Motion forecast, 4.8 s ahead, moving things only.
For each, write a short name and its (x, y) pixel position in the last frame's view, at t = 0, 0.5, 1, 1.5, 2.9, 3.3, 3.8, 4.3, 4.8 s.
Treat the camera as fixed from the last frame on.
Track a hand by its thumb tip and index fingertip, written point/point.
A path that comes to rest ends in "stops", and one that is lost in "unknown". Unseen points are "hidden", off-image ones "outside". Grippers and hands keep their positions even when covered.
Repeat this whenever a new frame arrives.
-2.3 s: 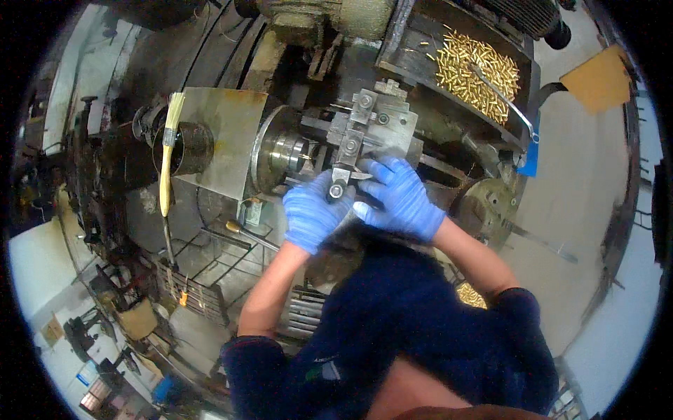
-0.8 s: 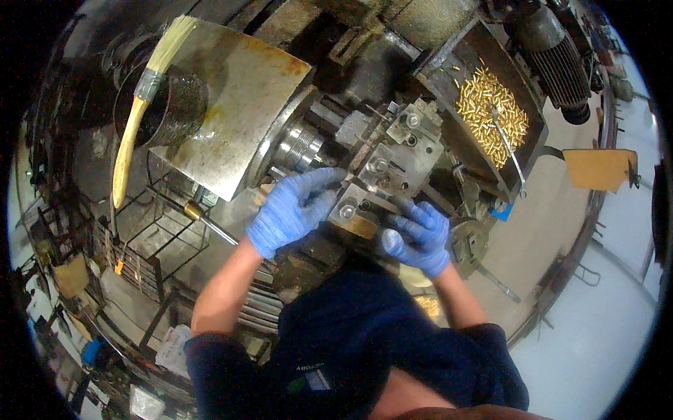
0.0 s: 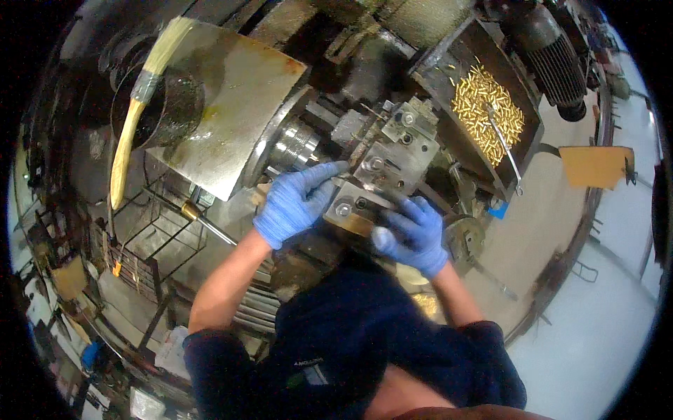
thin metal shim: hidden hidden hidden (359, 182) (387, 215) (380, 236) (378, 230) stops
flat steel tool bar: (379, 199) (372, 201) (375, 203) (451, 239) hidden hidden hidden hidden hidden
left hand: (329, 185)/(339, 168) (327, 188)/(338, 170) (328, 187)/(337, 167) (321, 182)/(329, 162) (392, 244)/(393, 234) (391, 271)/(391, 262) (380, 251)/(371, 257) (376, 254)/(374, 250) (378, 248)/(377, 242)
right hand: (377, 234)/(389, 216) (365, 235)/(370, 211) (376, 232)/(380, 217) (445, 259)/(452, 254) (435, 273)/(415, 252) (408, 291)/(405, 269) (416, 309)/(430, 288) (419, 290)/(412, 263) (423, 269)/(399, 254)

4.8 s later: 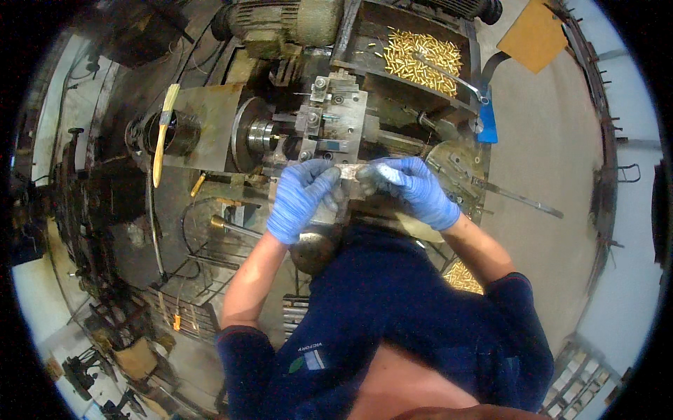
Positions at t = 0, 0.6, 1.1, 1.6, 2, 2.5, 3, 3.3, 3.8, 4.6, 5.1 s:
thin metal shim: (349, 171) (355, 149) (343, 151) (332, 153) (329, 151) (347, 146) (343, 138) (342, 143) (333, 147) (315, 149) (320, 148)
left hand: (336, 171)/(341, 172) (280, 158)/(285, 143) (287, 163)/(293, 144) (293, 161)/(295, 145) (295, 159)/(300, 143) (290, 156)/(289, 143) (322, 157)/(300, 131) (325, 156)/(297, 132) (319, 153)/(289, 130) (320, 152)/(282, 139) (319, 154)/(284, 139)
right hand: (380, 171)/(362, 175) (373, 143)/(368, 150) (363, 140)/(357, 152) (340, 143)/(346, 159) (336, 142)/(350, 157) (362, 136)/(360, 145) (375, 120)/(359, 130) (369, 129)/(359, 141) (350, 137)/(350, 152) (326, 146)/(329, 159) (324, 149)/(335, 156)

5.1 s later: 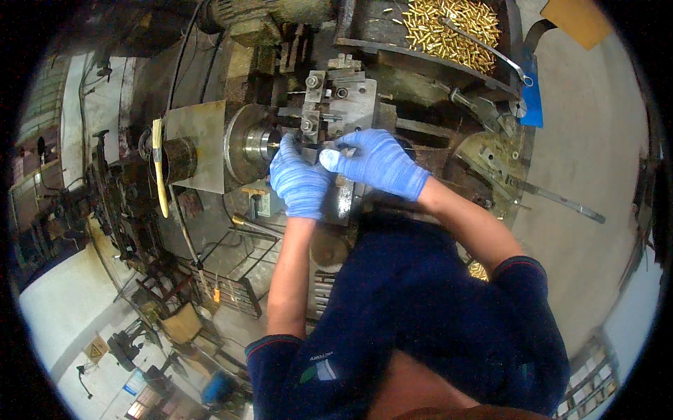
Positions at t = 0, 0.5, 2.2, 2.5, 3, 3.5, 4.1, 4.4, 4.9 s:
thin metal shim: (328, 146) hidden hidden hidden hidden hidden hidden (346, 151) (346, 151)
left hand: (329, 153)/(289, 139) (329, 149)/(294, 137) (327, 162)/(296, 145) (331, 161)/(302, 148) (332, 159)/(300, 142) (333, 162)/(305, 147) (332, 162)/(302, 149) (322, 158)/(293, 146) (294, 170)/(273, 153)
right hand: (323, 160)/(343, 157) (331, 167)/(353, 157) (355, 191)/(344, 158) (357, 191)/(342, 158) (360, 190)/(343, 157) (356, 191)/(342, 158) (351, 192)/(338, 158) (451, 183)/(465, 160) (476, 195)/(487, 187)

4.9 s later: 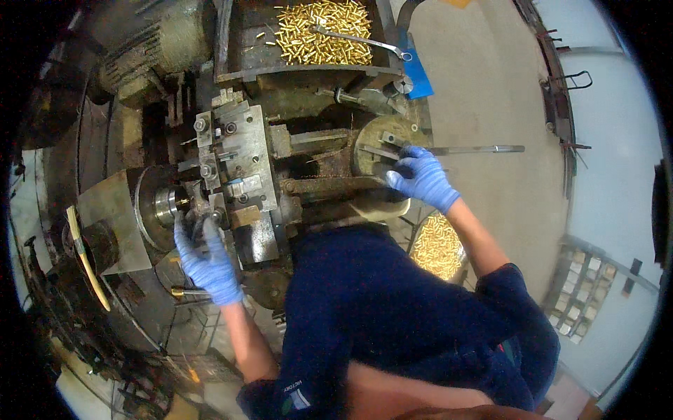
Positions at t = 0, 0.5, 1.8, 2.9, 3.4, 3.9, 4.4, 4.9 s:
flat steel tool bar: (383, 153) (399, 148) (260, 187) (254, 183) (254, 184) stops
left hand: (209, 221)/(184, 211) (202, 257)/(188, 241) (235, 205)/(206, 203) (236, 204)/(220, 208) (236, 204)/(220, 208) (246, 203)/(216, 203) (246, 200)/(220, 196) (247, 202)/(219, 198)
right hand: (390, 179)/(398, 167) (416, 163)/(409, 164) (304, 213)/(301, 185) (289, 212)/(284, 182) (289, 210)/(287, 189) (288, 212)/(282, 187) (282, 210)/(274, 186) (281, 214)/(273, 188)

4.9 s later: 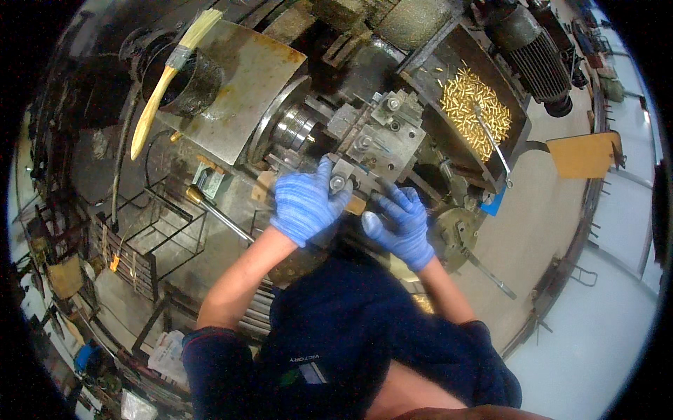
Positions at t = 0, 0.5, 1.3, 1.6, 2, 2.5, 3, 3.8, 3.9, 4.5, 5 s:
long steel ring wrench: (494, 143) (494, 143) (494, 143) (543, 178) (473, 246) (432, 255) (419, 252) (420, 255) (419, 255) (415, 189) (399, 211)
flat steel tool bar: (369, 183) (384, 190) stops
left hand: (346, 186)/(323, 159) (348, 190)/(319, 158) (343, 182)/(318, 183) (320, 179)/(319, 171) (324, 173)/(339, 162) (225, 181)/(223, 174) (216, 153)/(217, 157) (219, 154)/(217, 160) (218, 153)/(217, 159) (221, 154)/(221, 159) (220, 158)/(218, 165)
right hand: (367, 220)/(378, 197) (396, 230)/(407, 210) (487, 132)/(489, 141) (550, 192)/(537, 191) (455, 286)/(440, 276) (389, 293)/(406, 305) (420, 292)/(438, 304) (410, 298)/(426, 309) (409, 299)/(426, 308) (450, 216)/(471, 216) (425, 242)/(450, 243)

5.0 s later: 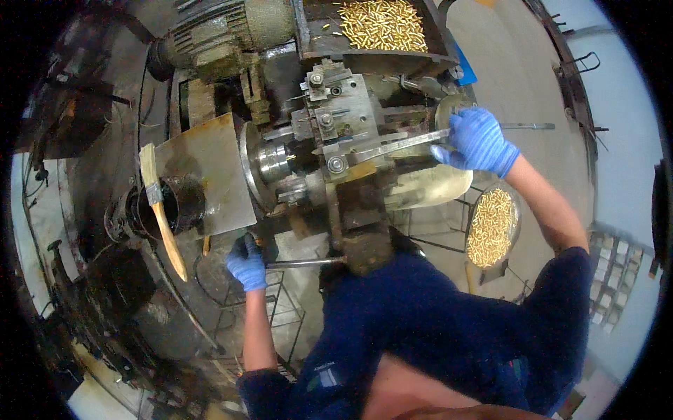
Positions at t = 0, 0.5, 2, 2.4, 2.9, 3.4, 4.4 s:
long steel ring wrench: (400, 145) (397, 182) (443, 166) (440, 166) (440, 165) (490, 153) (388, 121)
right hand: (439, 147)/(457, 130) (425, 221)/(446, 217) (464, 186)/(483, 191) (460, 189)/(479, 190) (459, 190)/(476, 195) (480, 242)/(466, 232) (425, 118)/(444, 109)

